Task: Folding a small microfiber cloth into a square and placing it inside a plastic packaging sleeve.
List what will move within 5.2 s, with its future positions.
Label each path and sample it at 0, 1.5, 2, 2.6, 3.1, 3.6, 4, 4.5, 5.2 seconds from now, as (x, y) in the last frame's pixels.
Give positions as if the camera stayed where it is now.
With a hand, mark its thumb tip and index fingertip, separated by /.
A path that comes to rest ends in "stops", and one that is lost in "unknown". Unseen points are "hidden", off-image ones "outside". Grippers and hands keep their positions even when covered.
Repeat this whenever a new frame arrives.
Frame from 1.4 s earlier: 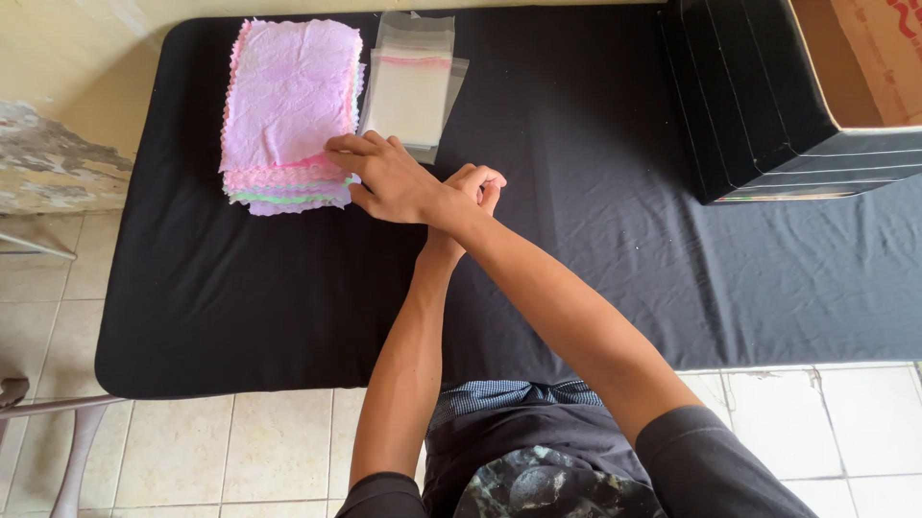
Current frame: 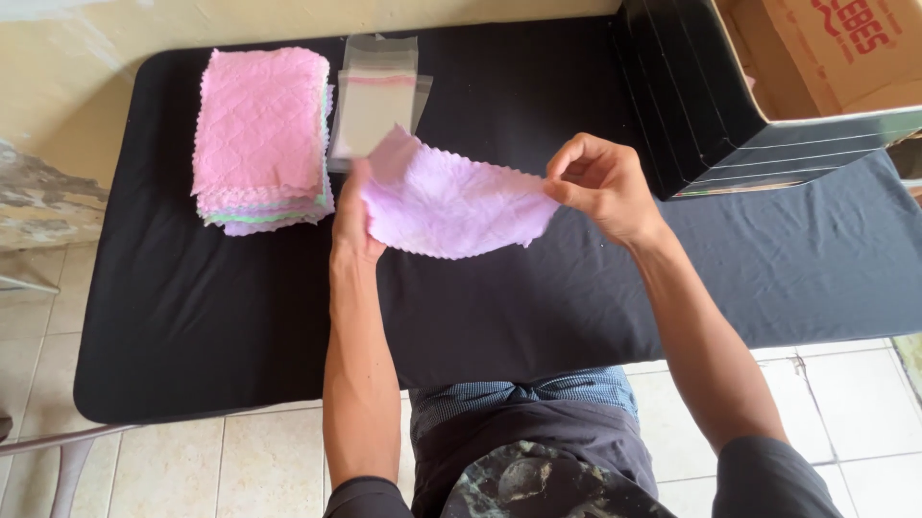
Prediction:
lilac and pink microfiber cloth: (455, 201) (509, 206) (508, 184) stops
left hand: (360, 162)/(389, 165) (425, 175)/(425, 169) (418, 154)/(421, 148) (484, 195)/(476, 164) (481, 193)/(472, 153) (486, 195)/(470, 157) (490, 190)/(469, 155) (563, 170)/(538, 145) (471, 180)/(445, 152)
right hand: (541, 188)/(551, 177) (581, 155)/(575, 149) (579, 127)/(561, 118) (457, 180)/(451, 158) (471, 184)/(474, 154) (527, 178)/(531, 139) (535, 175)/(540, 137) (535, 181)/(537, 137) (534, 174)/(536, 137)

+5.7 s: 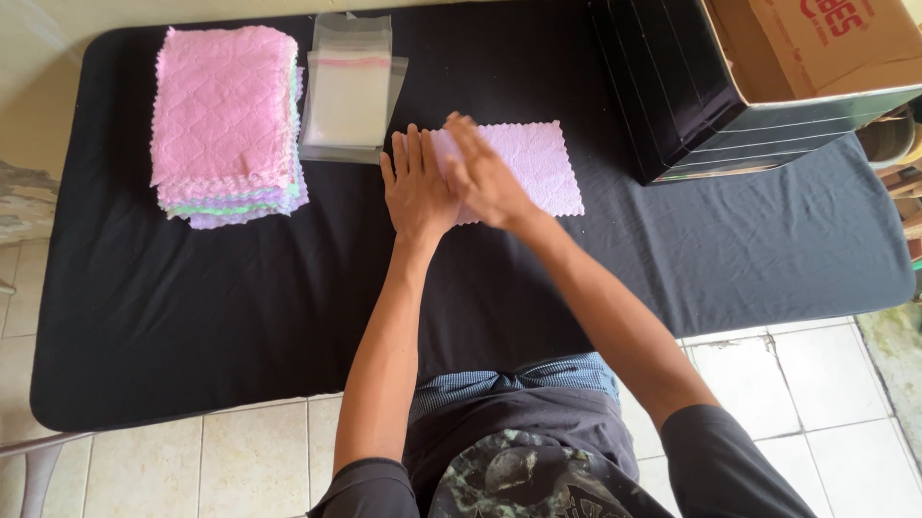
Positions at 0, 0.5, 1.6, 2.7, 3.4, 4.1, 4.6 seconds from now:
left hand: (448, 169)/(425, 134) (452, 172)/(423, 136) (511, 160)/(481, 134) (415, 128)/(418, 130) (429, 223)/(428, 225) (474, 185)/(461, 142) (470, 181)/(456, 142)
right hand: (452, 158)/(448, 125) (482, 170)/(490, 135) (511, 171)/(516, 131) (540, 124)/(541, 119) (563, 213)/(562, 212) (459, 171)/(457, 139) (478, 175)/(477, 142)

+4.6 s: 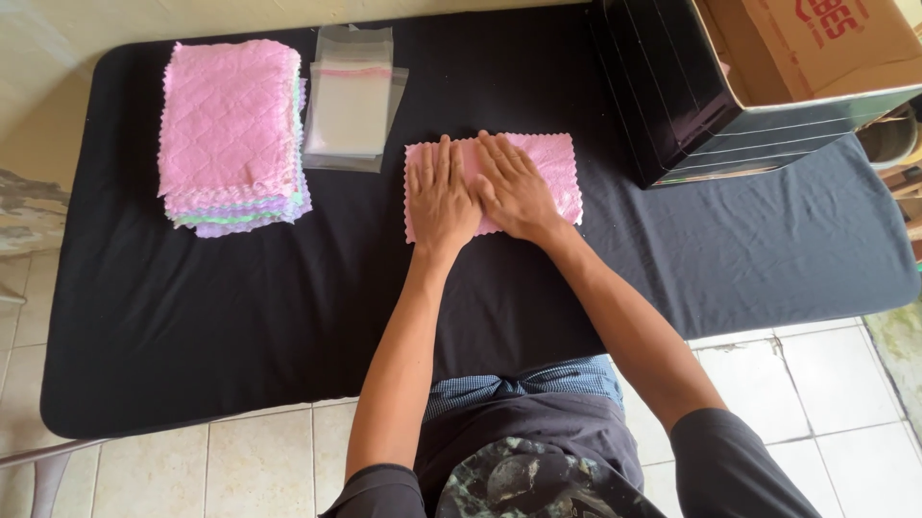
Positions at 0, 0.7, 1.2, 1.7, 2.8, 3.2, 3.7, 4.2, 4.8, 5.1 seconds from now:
left hand: (469, 183)/(455, 146) (485, 175)/(466, 141) (559, 176)/(543, 141) (466, 181)/(452, 144) (462, 183)/(437, 143) (462, 182)/(437, 144) (462, 182)/(437, 145) (461, 178)/(442, 142) (487, 151)/(484, 157) (477, 156)/(470, 153)
right hand: (477, 177)/(475, 145) (529, 176)/(535, 137) (532, 182)/(535, 138) (528, 178)/(536, 138) (479, 177)/(487, 141) (525, 174)/(543, 134) (562, 177)/(579, 139) (548, 178)/(553, 131) (505, 215)/(507, 189) (500, 217)/(499, 213)

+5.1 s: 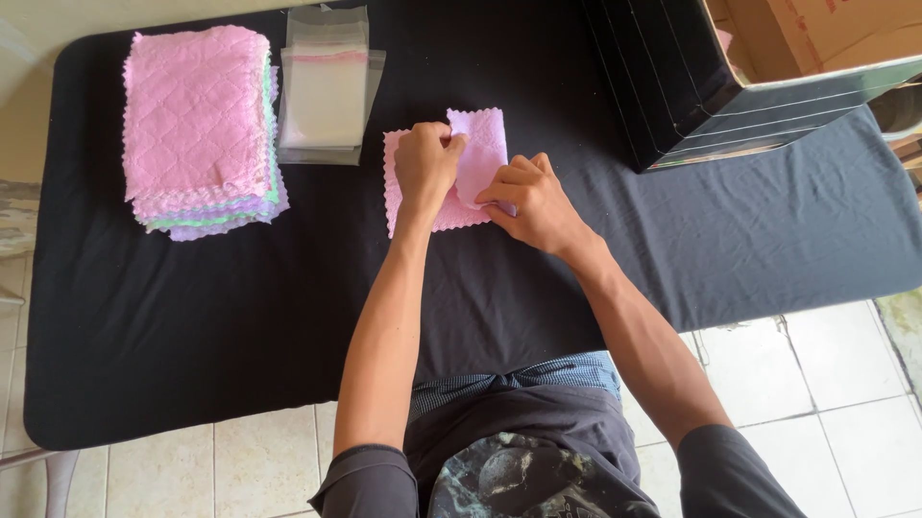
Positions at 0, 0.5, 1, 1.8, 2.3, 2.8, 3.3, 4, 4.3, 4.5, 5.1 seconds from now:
left hand: (461, 143)/(454, 140) (457, 149)/(444, 135) (482, 176)/(487, 161) (525, 246)/(509, 207) (529, 248)/(510, 203) (522, 241)/(508, 198) (466, 104)/(479, 124) (497, 129)/(494, 141) (495, 131)/(496, 139) (475, 120)/(488, 127) (401, 147)/(393, 139)
right hand: (485, 210)/(483, 205) (472, 220)/(479, 217) (488, 190)/(492, 198) (468, 187)/(444, 161) (467, 160)/(439, 140) (458, 131)/(438, 103) (465, 198)/(453, 156) (464, 263)/(454, 207) (467, 290)/(451, 235) (469, 285)/(451, 236) (424, 242)/(417, 225)

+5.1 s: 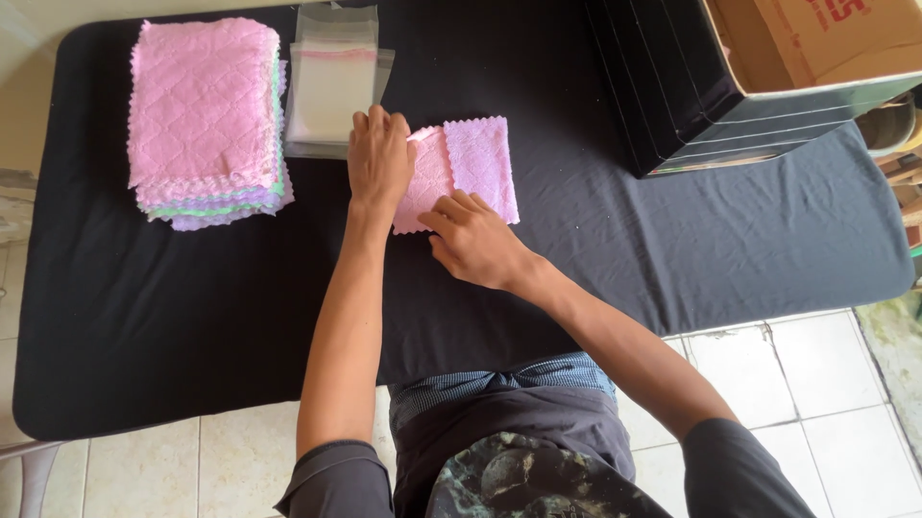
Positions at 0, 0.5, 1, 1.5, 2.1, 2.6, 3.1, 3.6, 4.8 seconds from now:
lilac and pink microfiber cloth: (454, 174) (473, 169) (487, 172) (489, 172) (489, 170) stops
left hand: (409, 145)/(402, 137) (435, 119)/(442, 116) (480, 110)/(457, 129) (478, 153)/(481, 123) (498, 188)/(481, 148) (500, 195)/(483, 147) (501, 194)/(485, 147) (521, 213)/(509, 170) (513, 198)/(508, 177)
right hand: (431, 238)/(425, 222) (418, 212)/(413, 204) (515, 209)/(499, 206) (505, 215)/(498, 212) (517, 179)/(513, 168) (501, 139)/(505, 135) (503, 122)/(500, 124) (497, 139)/(486, 124) (479, 132)/(448, 109)

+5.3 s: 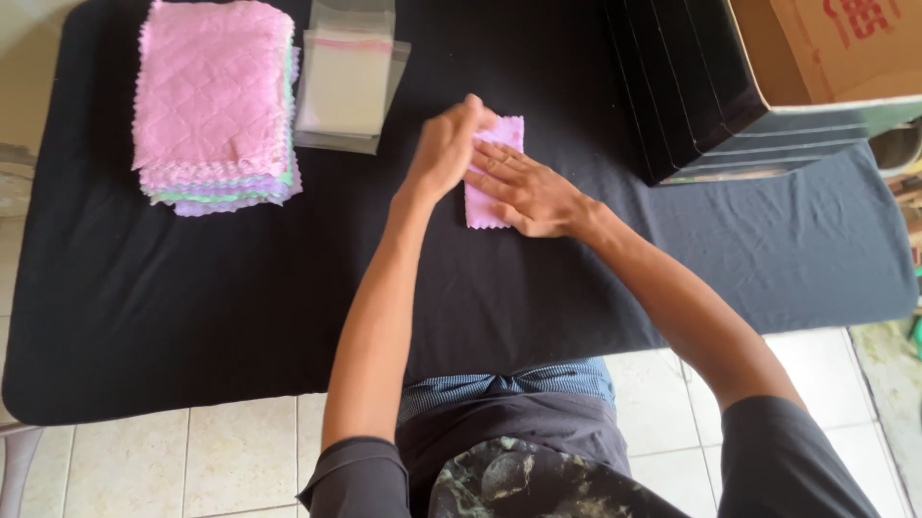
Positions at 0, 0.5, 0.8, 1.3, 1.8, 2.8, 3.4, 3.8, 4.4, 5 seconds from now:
lilac and pink microfiber cloth: (494, 171) (494, 171) (494, 171) (498, 173) (496, 170) (498, 196) stops
left hand: (474, 101)/(499, 123) (503, 140)/(499, 149) (499, 146)/(500, 147) (469, 150)/(454, 140) (478, 163)/(464, 121) (476, 200)/(483, 185) (465, 198)/(483, 198) (464, 179)/(489, 171) (479, 202)/(488, 160) (486, 193)/(483, 154)
right hand: (492, 209)/(461, 173) (493, 249)/(462, 213) (499, 274)/(464, 235) (519, 168)/(525, 161) (509, 168)/(513, 148) (515, 189)/(509, 176) (529, 190)/(514, 191) (539, 187)/(516, 186) (471, 212)/(484, 163) (503, 203)/(506, 158)

